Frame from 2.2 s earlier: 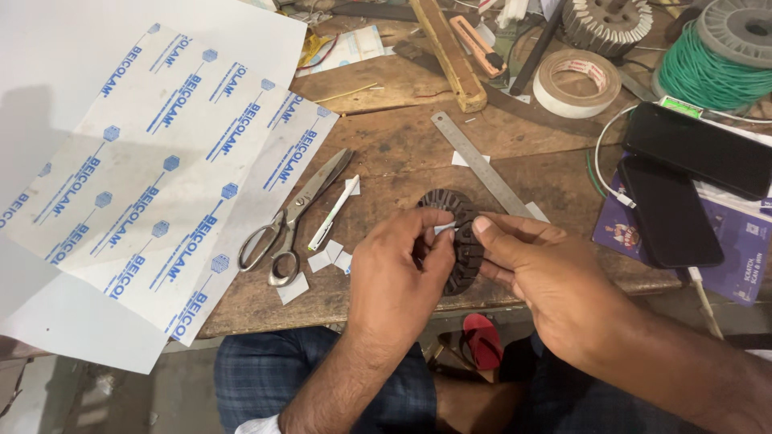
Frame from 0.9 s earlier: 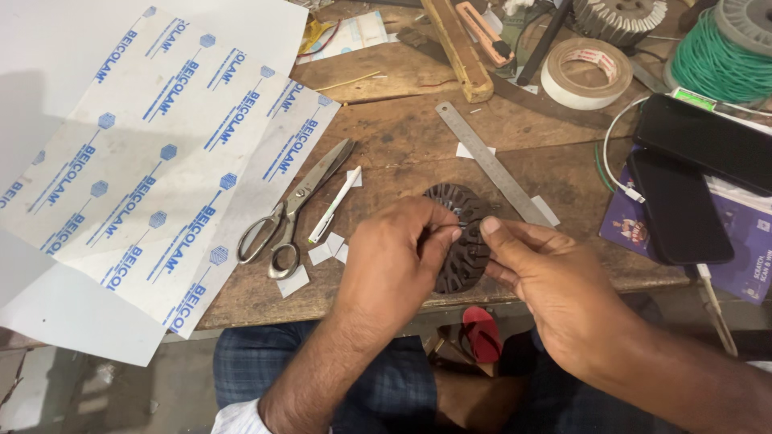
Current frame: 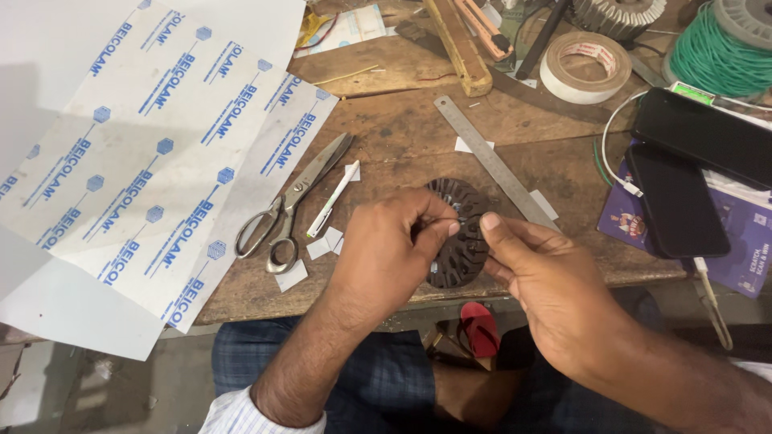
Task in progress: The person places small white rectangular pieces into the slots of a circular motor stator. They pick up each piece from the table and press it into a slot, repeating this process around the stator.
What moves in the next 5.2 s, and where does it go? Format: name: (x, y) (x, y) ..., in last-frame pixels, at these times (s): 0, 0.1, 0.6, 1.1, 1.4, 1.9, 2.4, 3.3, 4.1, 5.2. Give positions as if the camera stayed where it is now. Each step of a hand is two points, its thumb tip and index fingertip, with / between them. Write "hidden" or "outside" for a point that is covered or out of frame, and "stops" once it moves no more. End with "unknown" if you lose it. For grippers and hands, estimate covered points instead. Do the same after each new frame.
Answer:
dark round slotted motor stator: (454, 233) (453, 233) (453, 231) (447, 230) (445, 242) (458, 252) (449, 234) (453, 232) stops
small white insulation paper piece: (339, 246) (339, 246) (339, 246) (354, 283) (378, 295) (464, 222) (442, 221) (455, 218) (459, 217) (467, 216)
left hand: (454, 224)/(447, 219) (453, 225)/(445, 222) (340, 225)/(341, 210) (371, 318)/(361, 281) (380, 289)/(381, 274) (463, 243)/(470, 192) (445, 233)/(444, 209) (452, 231)/(448, 207) (452, 224)/(444, 220) (456, 220)/(448, 216)
right hand: (489, 220)/(465, 230) (492, 224)/(470, 233) (496, 218)/(475, 229) (470, 233)/(478, 225) (476, 237)/(472, 227) (483, 219)/(475, 222) (484, 213)/(475, 218) (490, 212)/(478, 218) (491, 216)/(468, 230) (495, 213)/(469, 228)

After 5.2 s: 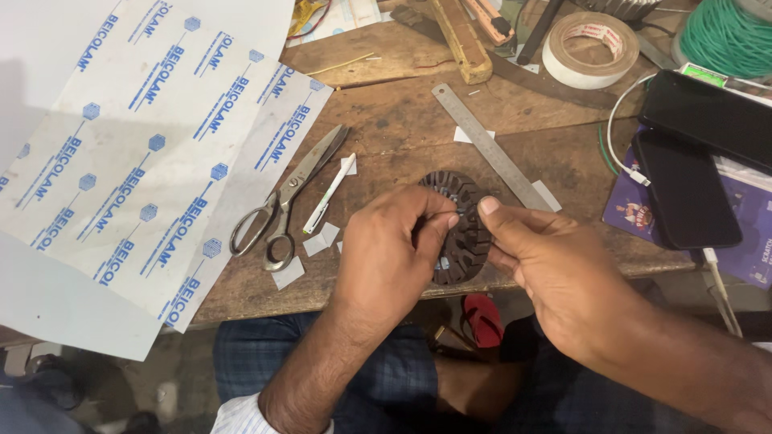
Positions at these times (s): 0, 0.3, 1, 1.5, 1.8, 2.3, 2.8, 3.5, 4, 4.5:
small white paper piece with blue print: (340, 247) (340, 247) (359, 257) (372, 263) (392, 269) (468, 208) (441, 215) (451, 213) (457, 214) (460, 215)
left hand: (452, 215)/(443, 211) (452, 216)/(444, 212) (388, 205)/(389, 190) (394, 306)/(369, 265) (379, 271)/(380, 266) (459, 235)/(470, 180) (444, 225)/(441, 202) (447, 222)/(445, 203) (447, 216)/(441, 212) (453, 214)/(447, 210)
right hand: (493, 207)/(467, 223) (491, 205)/(471, 225) (492, 207)/(467, 225) (469, 225)/(474, 214) (470, 228)/(478, 211) (478, 212)/(471, 215) (485, 210)/(477, 216) (492, 212)/(482, 215) (494, 214)/(470, 224) (495, 217)/(477, 224)

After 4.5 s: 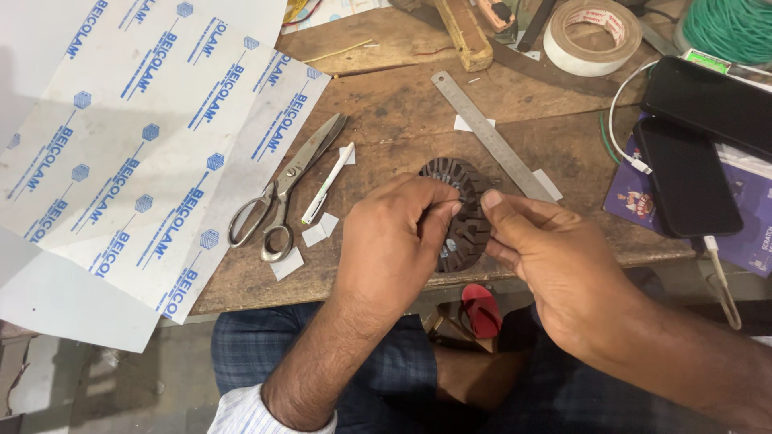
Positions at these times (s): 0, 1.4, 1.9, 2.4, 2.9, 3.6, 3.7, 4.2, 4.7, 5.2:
dark round slotted motor stator: (456, 215) (444, 208) (460, 242) (453, 220) stops
small white insulation paper piece: (327, 223) (403, 257) (471, 206) (446, 209) (450, 207) (456, 205) stops
left hand: (452, 203)/(446, 198) (388, 269)/(392, 259) (467, 232)/(476, 173) (449, 221)/(448, 194) (451, 216)/(447, 201) (449, 214)/(445, 201) (449, 215)/(445, 201) (454, 215)/(447, 200) (444, 211)/(437, 203) (450, 211)/(443, 206)
right hand: (495, 206)/(476, 214) (466, 219)/(479, 201) (485, 204)/(475, 205) (493, 199)/(478, 211) stops

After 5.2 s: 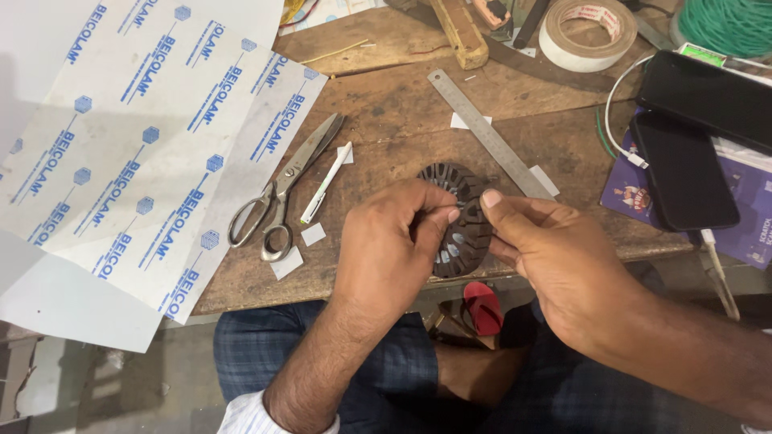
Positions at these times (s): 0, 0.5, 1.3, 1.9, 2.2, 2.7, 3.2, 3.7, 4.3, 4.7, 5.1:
dark round slotted motor stator: (456, 219) (457, 219) (449, 216) (447, 218) (453, 219) (453, 210) (455, 208) (459, 208) stops
small white insulation paper piece: (312, 234) (312, 234) (312, 234) (403, 248) (472, 203) (441, 206) (448, 202) (458, 200) (465, 199) stops
left hand: (450, 210)/(444, 205) (453, 205)/(447, 202) (321, 243)/(305, 219) (401, 254)/(395, 238) (469, 226)/(472, 170) (444, 218)/(442, 189) (452, 210)/(450, 191) (453, 208)/(449, 194) (457, 201)/(447, 195) stops
right hand: (495, 199)/(474, 219) (496, 198)/(475, 214) (495, 192)/(485, 206) (501, 199)/(483, 202) (494, 200)/(483, 201) (493, 198)/(482, 203) (496, 198)/(480, 204) (498, 198)/(484, 202) (504, 193)/(480, 211) stops

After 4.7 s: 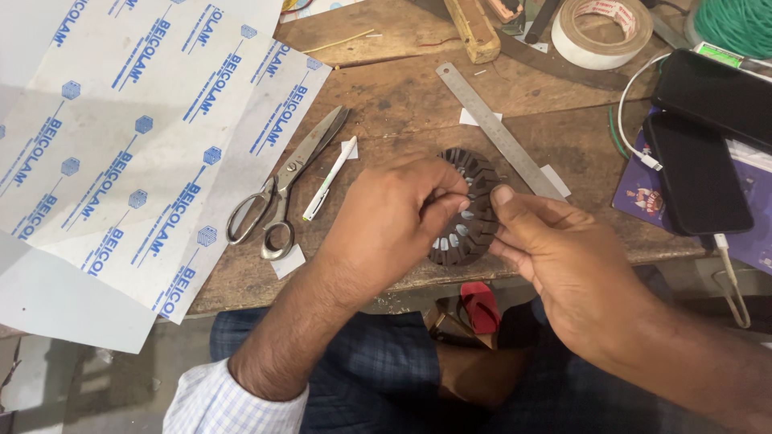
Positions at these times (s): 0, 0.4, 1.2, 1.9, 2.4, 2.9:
dark round slotted motor stator: (463, 206) (462, 208) (460, 208) (447, 215) (403, 269) (414, 218)
left hand: (462, 200)/(450, 195) (462, 200)/(451, 199) (455, 207)/(449, 201) (497, 284)/(451, 161) (393, 302)/(375, 267) (405, 275)/(389, 258)
right hand: (506, 196)/(478, 208) (504, 196)/(476, 209) (501, 202)/(472, 215) (507, 202)/(486, 214) (425, 177)/(426, 191) (420, 180)/(412, 179)

